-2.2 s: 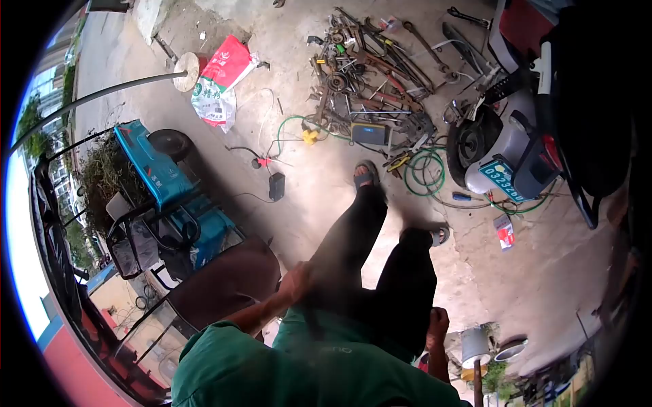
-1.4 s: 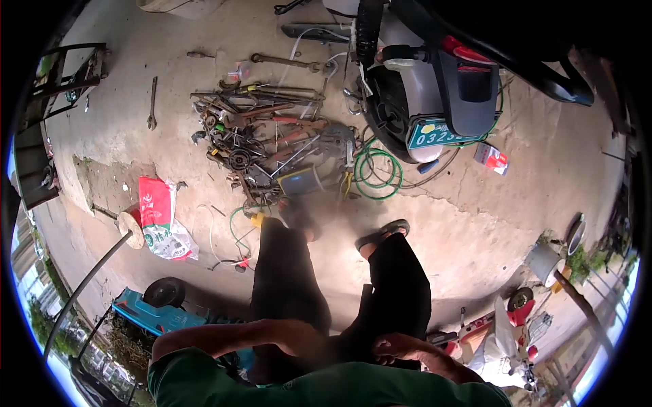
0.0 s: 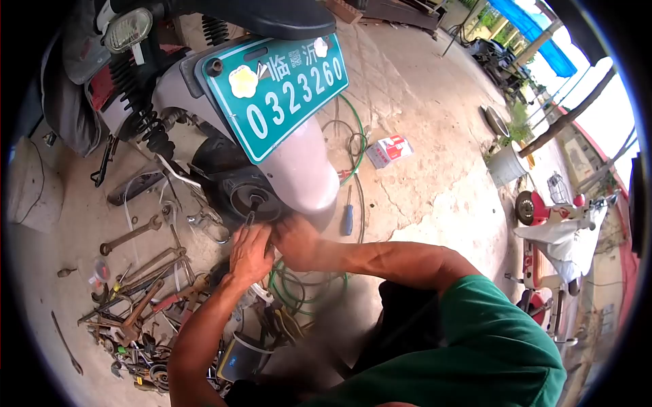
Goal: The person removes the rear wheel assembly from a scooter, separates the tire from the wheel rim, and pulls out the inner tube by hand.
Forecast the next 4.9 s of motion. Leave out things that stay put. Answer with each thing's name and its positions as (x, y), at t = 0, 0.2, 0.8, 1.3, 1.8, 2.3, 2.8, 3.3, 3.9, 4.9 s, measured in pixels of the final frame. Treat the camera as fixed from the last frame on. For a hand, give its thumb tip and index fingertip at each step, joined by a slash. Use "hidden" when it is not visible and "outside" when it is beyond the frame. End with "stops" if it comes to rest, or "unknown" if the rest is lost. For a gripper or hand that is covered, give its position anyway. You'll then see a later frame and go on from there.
scooter wheel with black tire: (253, 200) (251, 200) (245, 198) (244, 199) (244, 199) (245, 201) (261, 197) (276, 198) (285, 197) (291, 197)
left hand: (269, 248)/(268, 228) (270, 253)/(265, 230) (270, 251)/(267, 228) (270, 246)/(266, 234) (267, 250)/(264, 237) (268, 250)/(265, 235) (273, 251)/(266, 244) (272, 253)/(263, 246) (270, 252)/(262, 246) (273, 249)/(275, 246)
right hand: (286, 253)/(281, 235) (282, 250)/(276, 231) (276, 257)/(278, 242) (275, 255)/(273, 243) (281, 261)/(278, 247) (281, 260)/(277, 246) (289, 256)/(284, 242) (285, 275)/(287, 263) (286, 250)/(305, 256) (283, 233)/(290, 243)

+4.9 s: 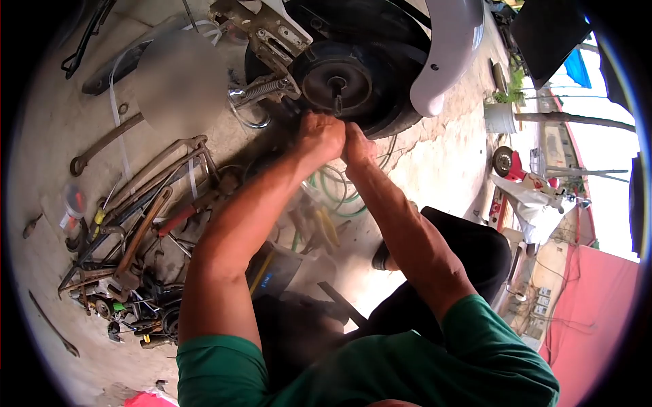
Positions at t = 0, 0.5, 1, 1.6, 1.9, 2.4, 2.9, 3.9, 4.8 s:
left hand: (331, 138)/(330, 135) (336, 134)/(334, 134) (342, 139)/(343, 129) (345, 133)/(342, 136) (343, 136)/(340, 138) (346, 137)/(342, 130) (344, 139)/(340, 133) (346, 137)/(341, 128) (349, 140)/(341, 125)
right hand: (347, 122)/(345, 134) (363, 115)/(365, 117) (361, 120)/(364, 115) (360, 123)/(357, 127) (362, 121)/(360, 118) (363, 120)/(364, 112) (359, 121)/(354, 122) (357, 121)/(353, 120) (359, 131)/(353, 127)

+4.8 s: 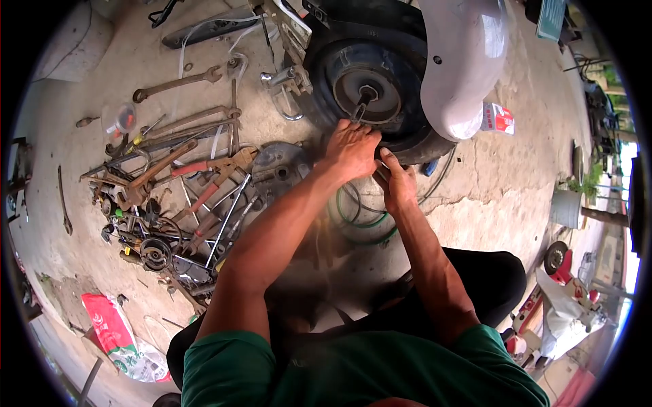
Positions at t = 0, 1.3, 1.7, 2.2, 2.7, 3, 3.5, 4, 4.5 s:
scooter wheel with black tire: (369, 94) (368, 93) (366, 94) (367, 93) (368, 94) (370, 97) (381, 98) (386, 95) (380, 92)
left hand: (375, 160)/(371, 142) (378, 160)/(372, 142) (377, 158)/(372, 142) (376, 162)/(372, 146) (374, 162)/(371, 151) (370, 161)/(370, 149) (355, 159)/(365, 137) (355, 171)/(357, 144) (360, 172)/(356, 147)
right hand: (384, 151)/(385, 149) (383, 150)/(385, 147) (383, 152)/(386, 147) (391, 162)/(386, 155) (378, 168)/(371, 168) (388, 168)/(379, 168) (384, 146)/(386, 141) (390, 117)/(381, 118) (382, 94)/(367, 99)

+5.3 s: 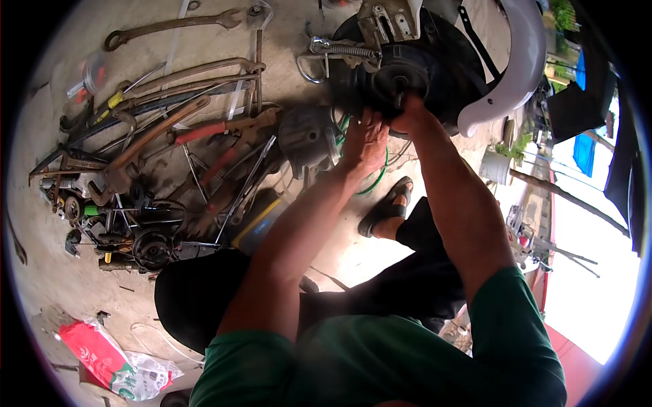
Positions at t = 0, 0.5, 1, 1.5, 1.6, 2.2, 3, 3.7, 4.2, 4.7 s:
scooter wheel with black tire: (405, 81) (404, 83) (402, 87) (410, 82) (407, 83) (416, 79) (425, 79) (436, 96) (451, 114) (435, 99)
left hand: (380, 140)/(383, 121) (379, 137)/(380, 127) (381, 133)/(381, 127) (379, 133)/(382, 127) (378, 134)/(381, 126) (387, 135)/(386, 118) (393, 128)/(389, 113) (407, 125)/(388, 117) (426, 128)/(393, 127) (420, 123)/(394, 123)
right hand: (396, 81)/(381, 83) (404, 79)/(391, 74) (404, 78)/(390, 70) (406, 81)/(391, 76) (400, 86)/(388, 81) (400, 87)/(393, 93) (457, 121)/(443, 119) (450, 81)/(430, 78) (464, 81)/(441, 74) (462, 80)/(438, 75)

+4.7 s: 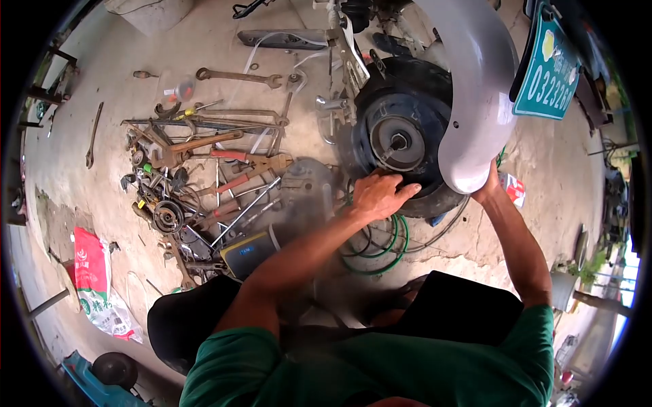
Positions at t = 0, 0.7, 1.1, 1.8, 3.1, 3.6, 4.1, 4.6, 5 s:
scooter with black seat and teal plate: (438, 15) (438, 15) (438, 15) (438, 15) hidden hidden hidden outside outside
left hand: (418, 189)/(395, 191) (329, 99)/(323, 102) (298, 62)/(307, 69) unknown
right hand: (484, 146)/(460, 145) (481, 144)/(458, 141) (477, 141)/(457, 140) (521, 100)/(511, 100) unknown

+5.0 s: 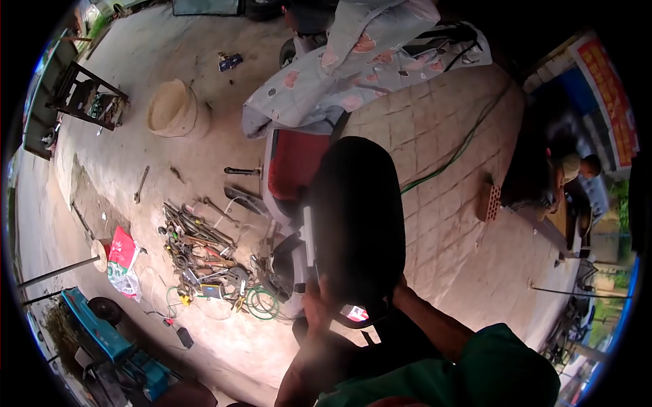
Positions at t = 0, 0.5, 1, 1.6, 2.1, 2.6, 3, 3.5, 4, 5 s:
scooter with black seat and teal plate: (331, 193) (348, 191) (355, 199) (359, 201) (357, 202) (358, 199) (359, 198) (351, 199) (349, 202) (346, 210)
left hand: (324, 276)/(321, 285) (362, 272)/(354, 277) (383, 273)/(375, 278) (391, 271)/(381, 279) (395, 269)/(384, 276) (401, 263)/(392, 271) (403, 261)/(394, 268) (404, 254)/(394, 259) (402, 262)/(392, 264) (281, 388)/(281, 390)
right hand: (383, 267)/(380, 269) (402, 264)/(397, 267) (407, 258)/(402, 262) (411, 256)/(407, 261) (413, 256)/(409, 261) (413, 248)/(409, 253) (412, 247)/(409, 252) (407, 242)/(406, 247) (408, 252)/(407, 257) (371, 357)/(369, 357)

